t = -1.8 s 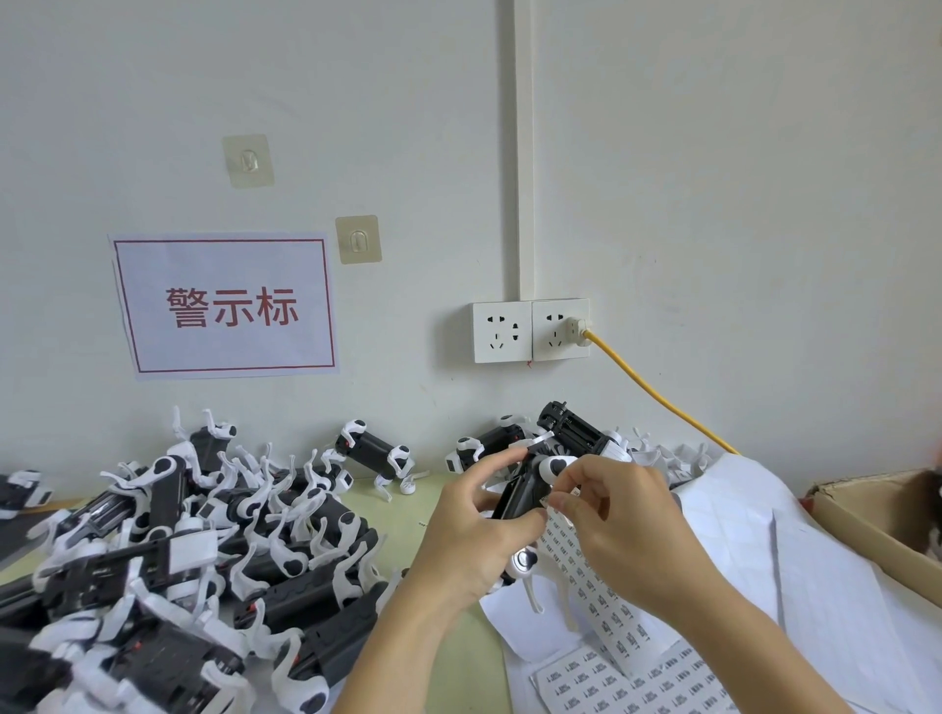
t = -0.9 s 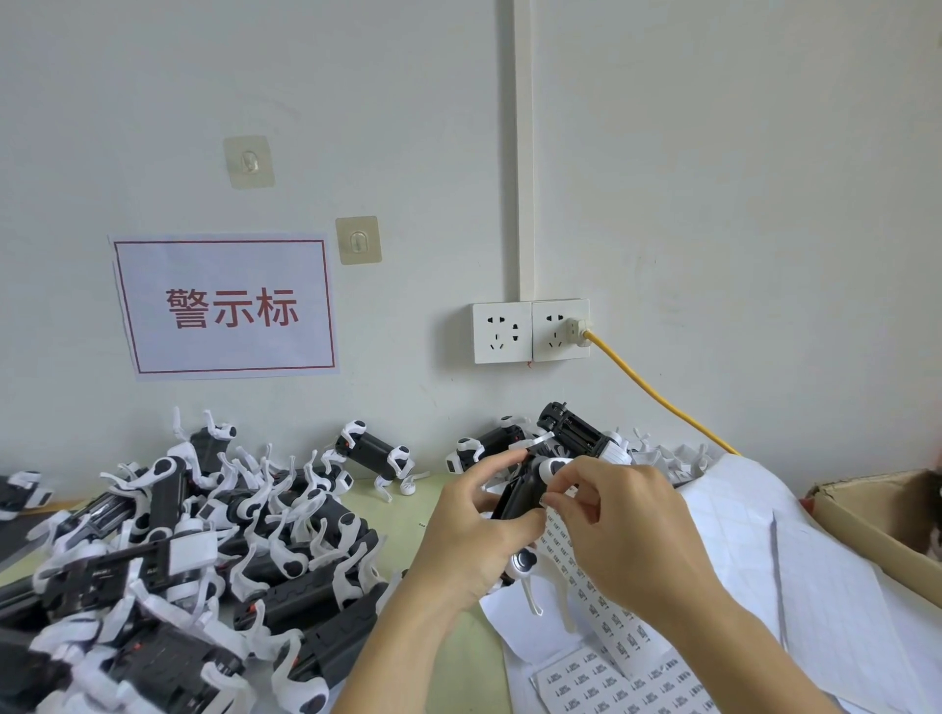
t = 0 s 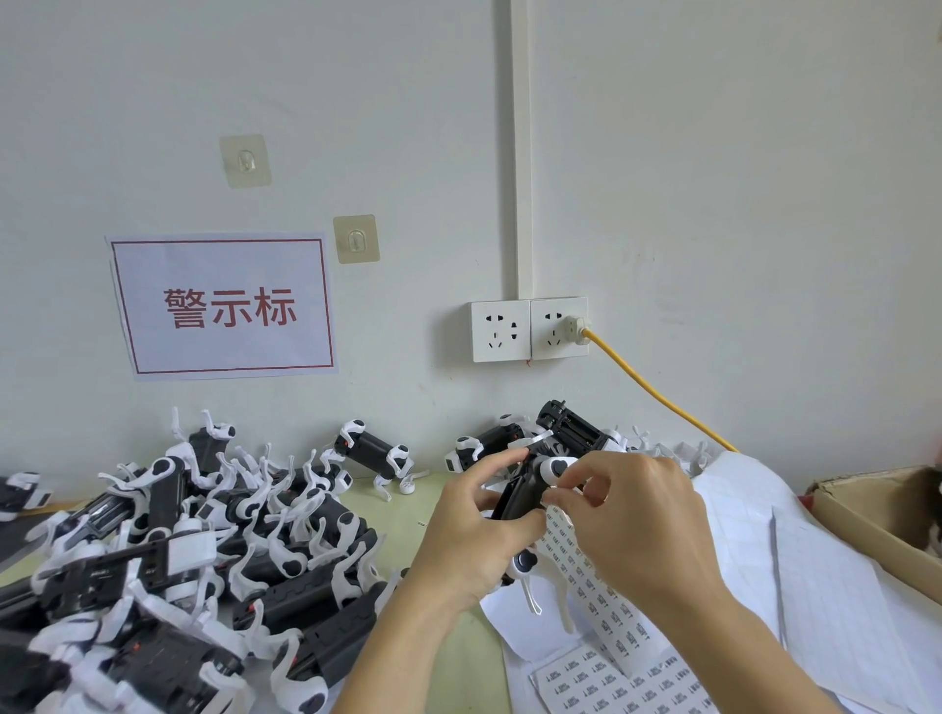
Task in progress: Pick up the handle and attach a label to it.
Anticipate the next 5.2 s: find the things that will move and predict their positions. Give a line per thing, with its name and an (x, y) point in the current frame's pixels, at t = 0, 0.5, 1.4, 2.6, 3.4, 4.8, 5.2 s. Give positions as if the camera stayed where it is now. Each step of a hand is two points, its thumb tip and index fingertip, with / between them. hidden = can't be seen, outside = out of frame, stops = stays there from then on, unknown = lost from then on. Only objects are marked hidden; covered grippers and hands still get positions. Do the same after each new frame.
black handle with white legs: (523, 493) (500, 478) (491, 471) (484, 463) (531, 494) (519, 462) (510, 457)
small white label: hidden (522, 471) (511, 462) (498, 453) (550, 493) (542, 468) (534, 454)
left hand: (544, 514)/(539, 444) (524, 484)/(507, 428) (513, 483)/(495, 426) (504, 474)/(483, 411) (546, 508)/(551, 439) (448, 438)/(454, 437) (446, 442)/(464, 443)
right hand: (544, 489)/(558, 498) (550, 500)/(513, 484) (552, 515)/(496, 468) (552, 504)/(499, 441) (578, 460)/(565, 413) (573, 471)/(573, 441) (574, 444)/(560, 417)

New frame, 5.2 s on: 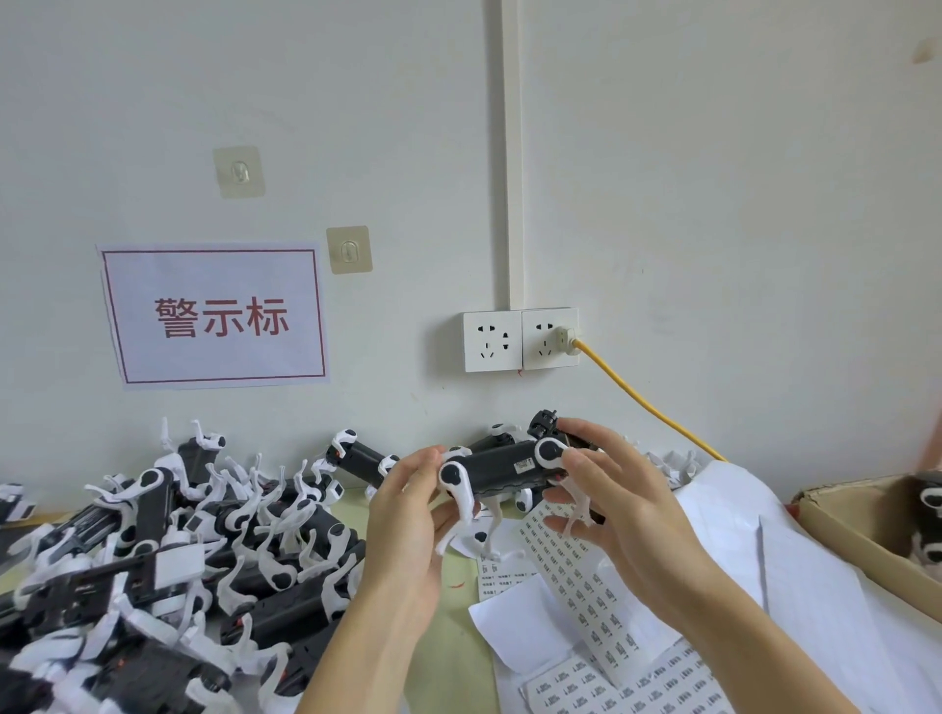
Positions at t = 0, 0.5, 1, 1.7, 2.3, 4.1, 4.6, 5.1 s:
black handle with white legs: (500, 468) (525, 500) (884, 371) hidden hidden hidden hidden hidden
black handle with white legs: (362, 462) (362, 462) (362, 462) (362, 462) (375, 473) (535, 473) (540, 460) (523, 453)
small white label: (524, 465) (544, 499) hidden hidden hidden hidden hidden hidden
left hand: (437, 453)/(455, 454) (463, 480)/(482, 468) (489, 485)/(515, 491) (463, 493)/(445, 438) (371, 455)/(369, 471) (483, 545)/(457, 509) unknown
right hand: (563, 456)/(550, 429) (568, 484)/(535, 491) (914, 417)/(859, 406) (605, 483)/(598, 493) (598, 489)/(590, 501) (566, 457)/(566, 452) (574, 445)/(574, 436) (552, 432)/(550, 429)

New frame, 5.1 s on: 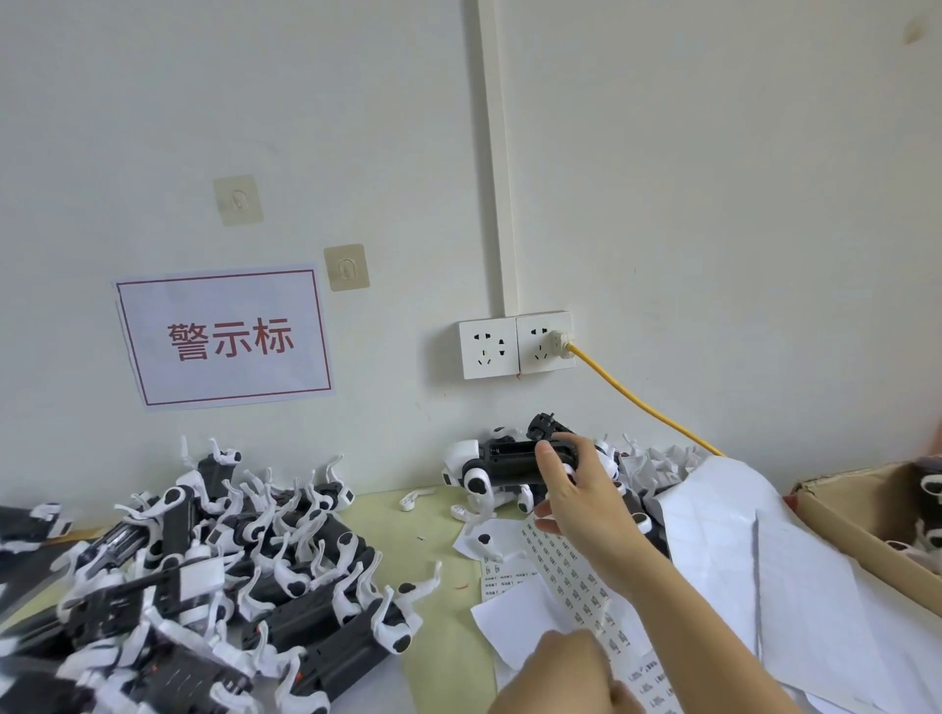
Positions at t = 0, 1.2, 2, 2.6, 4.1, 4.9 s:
black handle with white legs: (512, 462) (458, 545) (456, 582) stops
sheet of small labels: (580, 586) (593, 581) (519, 505) (526, 497) (541, 512) (547, 523)
left hand: (586, 631)/(567, 656) (470, 548)/(450, 515) (496, 483)/(471, 476) (511, 490)/(516, 487) (513, 509)/(516, 521) (518, 509)/(532, 516)
right hand: (540, 441)/(540, 436) (595, 562)/(628, 560) (522, 506)/(515, 520) (523, 495)/(529, 518) (530, 509)/(542, 540) (543, 510)/(560, 532)

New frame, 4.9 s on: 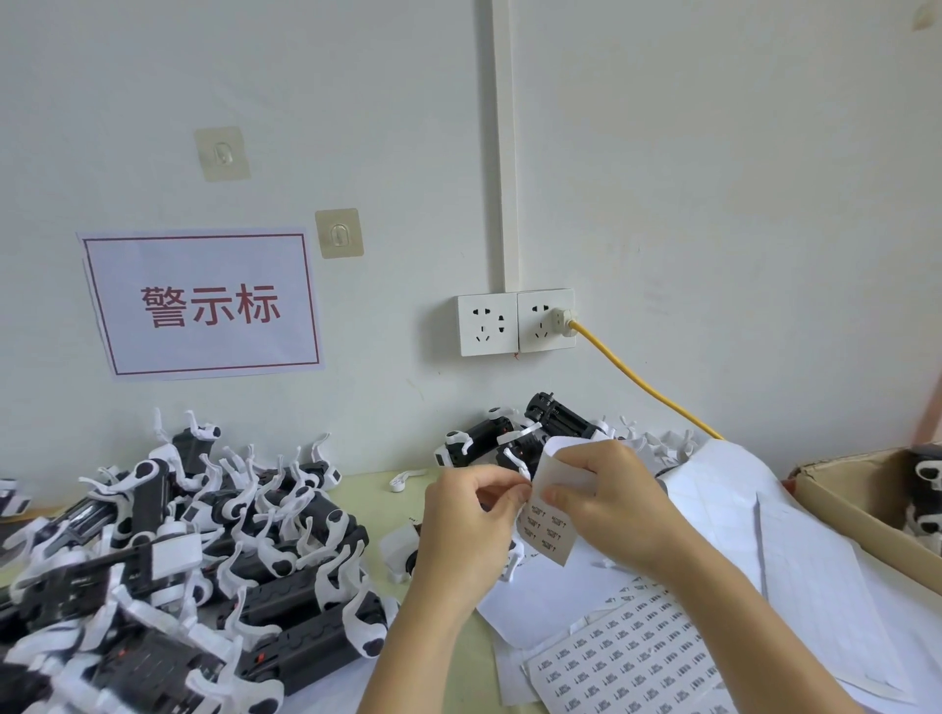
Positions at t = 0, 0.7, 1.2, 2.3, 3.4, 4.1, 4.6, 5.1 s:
black handle with white legs: (459, 560) (459, 560) hidden (481, 517) (478, 475) (494, 485) stops
sheet of small labels: (556, 498) (568, 524) (545, 537) stops
small white label: (525, 484) (469, 454) (466, 472) hidden (515, 475) (519, 486) hidden hidden
left hand: (524, 484)/(541, 491) (457, 457)/(468, 457) (456, 473)/(465, 474) (457, 490)/(465, 449) (503, 485)/(473, 466) (523, 499)/(502, 444) (527, 491)/(508, 443) (524, 484)/(506, 445)
right hand: (550, 486)/(570, 508) (617, 518)/(606, 505) (486, 511)/(440, 506) (554, 459)/(548, 450) (523, 474)/(517, 491) (526, 478)/(521, 494) (523, 481)/(517, 494) (527, 475)/(515, 485)

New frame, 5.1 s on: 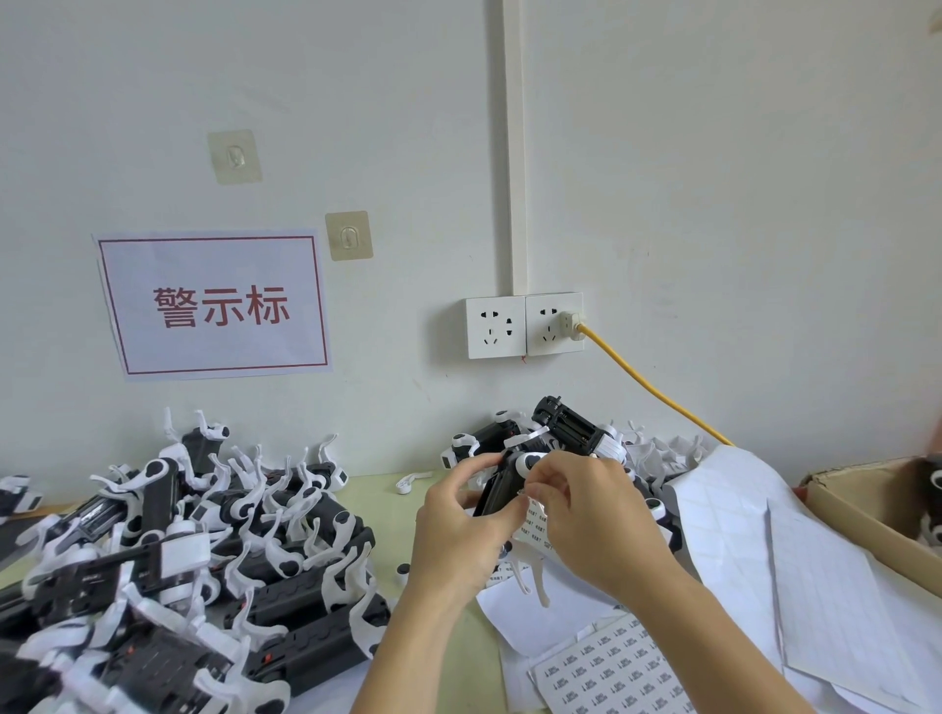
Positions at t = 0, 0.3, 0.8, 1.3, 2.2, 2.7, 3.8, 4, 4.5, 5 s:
black handle with white legs: (500, 487) (500, 487) (495, 485) (495, 483) (487, 473) (486, 466) (529, 486) (539, 452) (490, 457) (485, 462)
small white label: hidden hidden hidden hidden hidden (501, 463) (542, 471) (559, 444) (511, 458) (501, 470)
left hand: (532, 488)/(514, 448) (533, 488)/(515, 449) (520, 487)/(507, 446) (520, 486)/(508, 446) (504, 474)/(489, 437) (497, 470)/(480, 434) (521, 469)/(513, 451) (493, 446)/(508, 455) (445, 446)/(466, 461) (437, 438)/(453, 444)
right hand: (534, 479)/(522, 489) (538, 480)/(523, 487) (528, 475)/(517, 483) (526, 474)/(517, 483) (539, 493)/(498, 472) (550, 491)/(506, 460) (557, 432)/(539, 426) (588, 418)/(568, 415) (544, 452)/(536, 427) (531, 476)/(525, 429)

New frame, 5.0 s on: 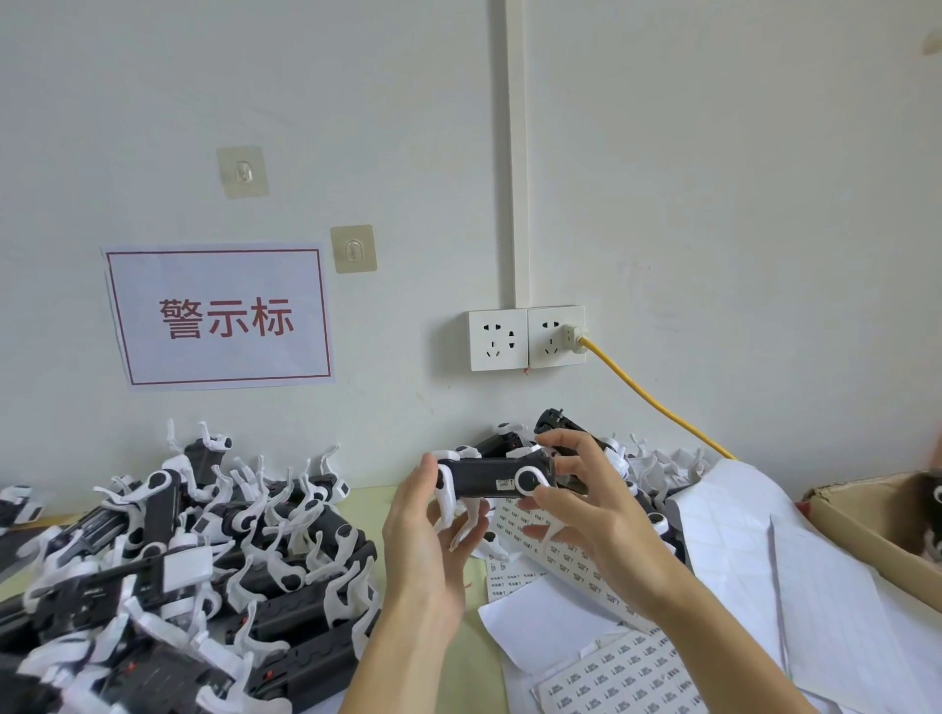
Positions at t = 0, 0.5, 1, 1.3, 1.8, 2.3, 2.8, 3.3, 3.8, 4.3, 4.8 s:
black handle with white legs: (489, 477) (541, 485) (829, 382) hidden hidden hidden hidden hidden hidden hidden hidden
black handle with white legs: (300, 490) (300, 490) (300, 490) (300, 490) (300, 490) (327, 482) (457, 408) (503, 482) (518, 501) (517, 548) (499, 552)
sheet of small labels: (562, 551) (562, 551) (562, 551) (562, 551) (562, 551) (562, 551) (562, 551) (562, 551) (562, 551) (562, 551) (580, 545)
small white label: (505, 484) (568, 492) hidden hidden hidden hidden hidden hidden hidden hidden hidden
left hand: (442, 452)/(457, 458) (485, 467)/(489, 456) (493, 485)/(521, 493) (524, 496)/(530, 480) (330, 513)/(295, 520) (324, 449)/(306, 457) (434, 382)/(424, 397) (471, 477)/(468, 499) (476, 509)/(469, 521) (499, 569)/(519, 510) (472, 555)/(490, 500)
right hand: (535, 492)/(529, 444) (583, 478)/(546, 469) (888, 421)/(829, 408) (758, 426)/(747, 403) (624, 441)/(600, 413) (608, 451)/(586, 424) (579, 449)/(566, 440) (563, 474)/(536, 457) (521, 530)/(531, 477) (528, 609)/(515, 533) (609, 528)/(600, 489)

